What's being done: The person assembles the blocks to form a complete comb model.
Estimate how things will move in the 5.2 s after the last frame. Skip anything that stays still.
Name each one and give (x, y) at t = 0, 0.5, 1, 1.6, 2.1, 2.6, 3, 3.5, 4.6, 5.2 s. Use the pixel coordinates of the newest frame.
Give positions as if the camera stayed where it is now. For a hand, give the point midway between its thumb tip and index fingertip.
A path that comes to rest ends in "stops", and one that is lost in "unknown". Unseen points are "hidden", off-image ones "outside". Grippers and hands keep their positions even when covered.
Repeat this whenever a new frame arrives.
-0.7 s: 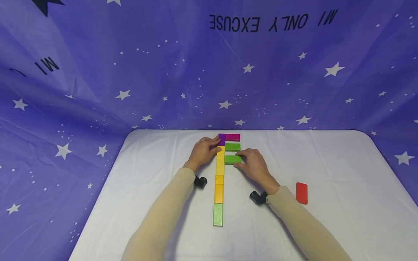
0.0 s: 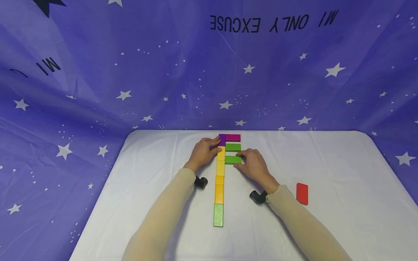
red rectangular block: (302, 194) (302, 194) (302, 194) (302, 194) (301, 194) (300, 193) (299, 193) (290, 188) (246, 177) (236, 175)
right hand: (234, 161) (251, 157) (282, 166) (303, 187) (301, 193) (299, 193) (304, 195) (294, 190) (250, 179) (239, 176)

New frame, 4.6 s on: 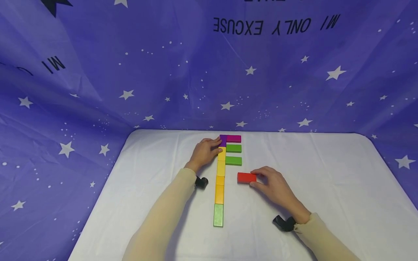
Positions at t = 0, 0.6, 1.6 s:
red rectangular block: (247, 178) (236, 175) (233, 174)
right hand: (250, 180) (240, 177) (236, 176)

